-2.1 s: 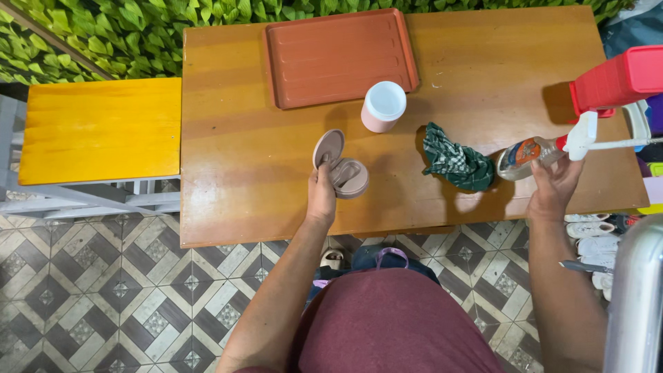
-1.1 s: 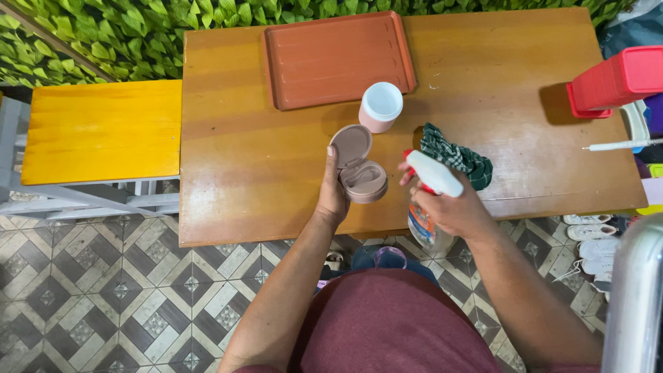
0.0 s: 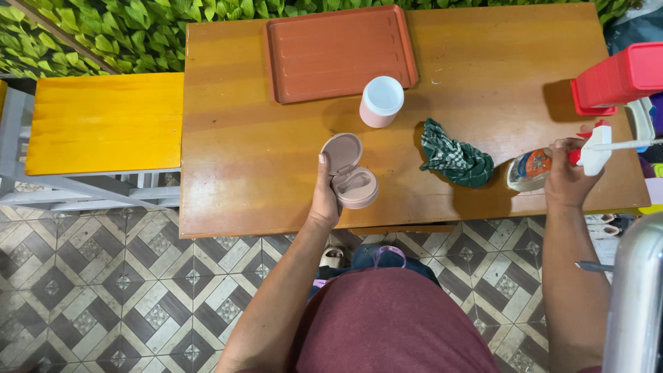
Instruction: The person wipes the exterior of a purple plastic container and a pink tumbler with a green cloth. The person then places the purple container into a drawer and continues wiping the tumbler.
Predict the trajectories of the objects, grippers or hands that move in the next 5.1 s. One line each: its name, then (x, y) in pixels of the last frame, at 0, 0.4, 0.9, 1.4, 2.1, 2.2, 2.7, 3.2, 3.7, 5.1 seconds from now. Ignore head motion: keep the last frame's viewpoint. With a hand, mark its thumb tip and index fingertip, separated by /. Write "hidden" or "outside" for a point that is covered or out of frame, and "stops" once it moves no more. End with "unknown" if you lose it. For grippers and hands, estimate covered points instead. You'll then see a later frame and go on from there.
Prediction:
dusty pink flip-top lid with loop: (351, 179) (363, 172) (359, 161) (343, 167) (371, 179) (373, 181) (387, 181) (374, 185) (379, 179) (352, 166)
green plaid cloth: (456, 157) (456, 157) (457, 125) (336, 135) (350, 132) (362, 141) (363, 126) (350, 152) (363, 135) (342, 156)
left hand: (318, 158)/(347, 157) (330, 151)/(356, 150) (322, 136)/(354, 136) (327, 122)/(358, 125) (343, 119)/(379, 127) (342, 122)/(377, 124) (345, 131)/(384, 141) (342, 136)/(378, 137) (339, 142)/(371, 139) (311, 137)/(346, 140)
right hand: (557, 144)/(586, 130) (495, 207)/(510, 202) (461, 131)/(461, 132) (339, 161)/(339, 145) (352, 151)/(354, 140) (374, 158)/(376, 149) (375, 137)/(384, 125) (363, 174)/(364, 167) (374, 145)/(376, 142) (367, 190)/(359, 165)

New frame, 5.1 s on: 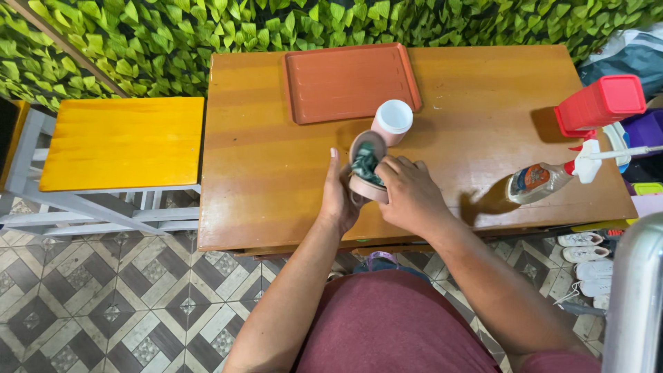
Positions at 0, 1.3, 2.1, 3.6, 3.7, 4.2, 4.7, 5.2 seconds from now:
dusty pink flip-top lid with loop: (368, 179) (361, 180) (365, 184) (360, 183) (363, 188) (358, 182) (354, 169) (371, 169)
green plaid cloth: (367, 166) (363, 180) (364, 179) (371, 169) (363, 175) (365, 158) (387, 170) (381, 153)
left hand: (331, 152)/(362, 156) (341, 166)/(364, 167) (341, 167)/(369, 166) (338, 168)/(360, 170) (339, 168)/(360, 168) (336, 167)/(360, 166) (323, 156)/(356, 153) (345, 160)/(366, 166)
right hand: (384, 201)/(377, 177) (364, 188)/(364, 181) (365, 191)/(365, 187) (374, 184)/(376, 178) (370, 192)/(370, 181) (359, 171)/(363, 165) (385, 176)/(386, 168) (374, 175)/(389, 153)

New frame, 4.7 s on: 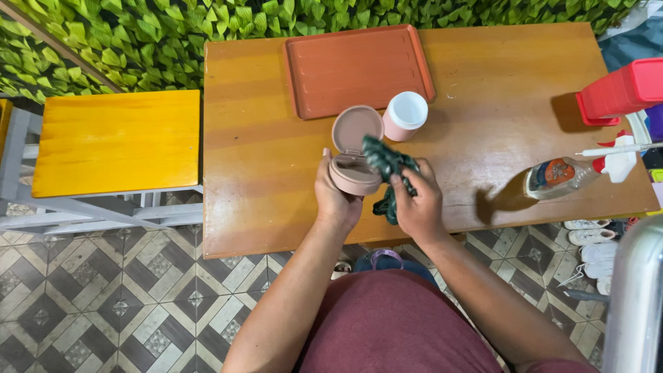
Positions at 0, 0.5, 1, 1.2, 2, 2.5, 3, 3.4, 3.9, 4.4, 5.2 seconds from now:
dusty pink flip-top lid with loop: (355, 166) (374, 166) (378, 165) (371, 160) (386, 184) (380, 157) (374, 166) (375, 171) (368, 182) (370, 177) (366, 193)
green plaid cloth: (392, 168) (384, 151) (402, 141) (403, 170) (400, 155) (410, 166) (403, 147) (413, 173) (376, 177) (382, 194) (378, 181)
left hand: (322, 153)/(357, 149) (345, 156)/(368, 161) (361, 148)/(366, 145) (350, 145)/(360, 148) (379, 150)/(373, 149) (369, 165)/(360, 153) (369, 179)/(366, 166) (358, 164)/(371, 159) (348, 157)/(375, 175) (346, 163)/(377, 171) (346, 173)/(374, 174)
right hand: (389, 175)/(390, 166) (378, 176)/(393, 150) (407, 155)/(396, 139) (405, 173)/(403, 143) (400, 172)/(394, 147) (394, 171)/(402, 153) (404, 159)/(396, 150) (421, 170)/(416, 151) (387, 194)/(372, 175) (390, 209)/(380, 194) (383, 194)/(380, 176)

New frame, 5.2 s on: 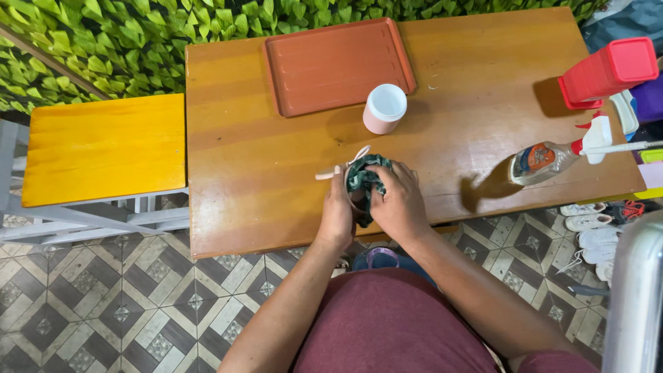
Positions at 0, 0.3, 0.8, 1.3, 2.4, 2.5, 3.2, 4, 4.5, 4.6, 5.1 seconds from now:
dusty pink flip-top lid with loop: (357, 191) (354, 193) (347, 190) (346, 188) (345, 193) (343, 193) (347, 193) (346, 189) (349, 191) (348, 190) (346, 183)
green plaid cloth: (368, 177) (364, 178) (359, 177) (349, 175) (346, 168) (349, 165) (341, 160) (347, 188) (351, 167) (346, 169) (353, 166)
left hand: (337, 170)/(365, 171) (329, 175)/(357, 170) (323, 175)/(353, 168) (333, 172)/(362, 174) (324, 173)/(350, 172) (329, 176)/(356, 177) (330, 171)/(349, 164) (331, 171)/(352, 170) (334, 170)/(356, 167) (331, 171)/(354, 166) (326, 165)/(351, 159)
right hand: (374, 190)/(370, 172) (372, 196)/(368, 181) (362, 199)/(372, 175) (354, 197)/(354, 180) (358, 205)/(351, 170) (362, 202)/(359, 165) (366, 191)/(353, 164) (374, 213)/(350, 205) (372, 195)/(352, 171) (367, 197)/(344, 175) (386, 198)/(360, 178)

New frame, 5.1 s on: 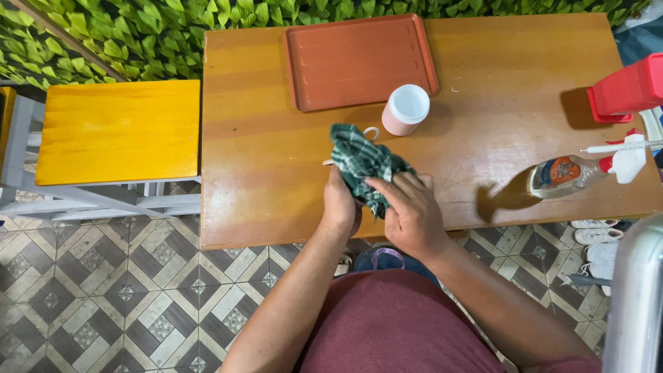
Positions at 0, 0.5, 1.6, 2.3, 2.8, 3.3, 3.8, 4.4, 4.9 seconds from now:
dusty pink flip-top lid with loop: (355, 181) (362, 185) (356, 190) hidden hidden hidden (361, 186) (376, 187) (359, 177)
green plaid cloth: (366, 165) (369, 165) (333, 183) (322, 196) (321, 194) (309, 196) (337, 187) (380, 174) (411, 156)
left hand: (336, 161)/(362, 157) (351, 170)/(374, 166) (343, 169)/(369, 163) (347, 179)/(363, 172) (341, 174)/(364, 168) (347, 169)/(370, 161) (329, 164)/(357, 156) (370, 168)/(371, 174) (346, 171)/(351, 175)
right hand: (396, 200)/(372, 178) (375, 202)/(367, 173) (389, 204)/(375, 180) (374, 205)/(352, 188) (380, 198)/(360, 185) (384, 202)/(362, 181) (414, 189)/(398, 172) (392, 179)/(391, 169) (429, 160)/(423, 159)

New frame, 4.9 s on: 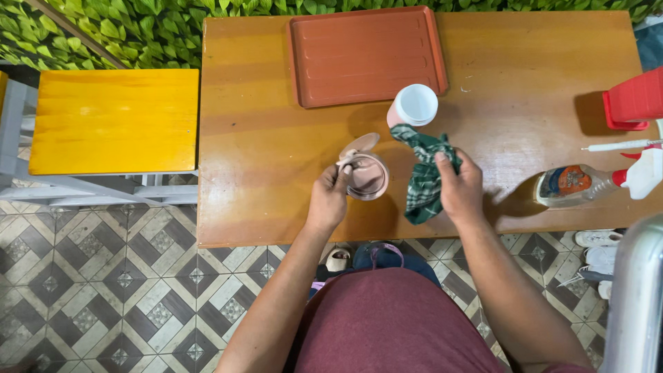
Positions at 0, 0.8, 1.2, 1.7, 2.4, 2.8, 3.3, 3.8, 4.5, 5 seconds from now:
dusty pink flip-top lid with loop: (364, 173) (365, 171) (375, 167) (370, 163) (330, 144) (320, 144) (307, 149) stops
green plaid cloth: (428, 170) (442, 184) stops
pink tumbler with white rim: (413, 109) (413, 109) (413, 109) (413, 109) (413, 109) (411, 107) (403, 114) (372, 165) (363, 172) (366, 168)
left hand: (350, 168)/(355, 171) (356, 186)/(368, 188) (368, 171)/(370, 174) (378, 169)/(372, 164) (317, 137)/(323, 140) (305, 140)/(301, 149) (289, 147)/(278, 151) (352, 160)/(356, 155) (332, 165)/(347, 160) (333, 159)/(350, 154)
right hand: (437, 158)/(430, 156) (406, 170)/(407, 151) (403, 166)/(401, 158) (369, 193)/(381, 158) (420, 124)/(443, 98) (398, 123)/(435, 84) (387, 130)/(423, 95) (377, 181)/(385, 156) (544, 209)/(555, 210) (583, 161)/(614, 144)

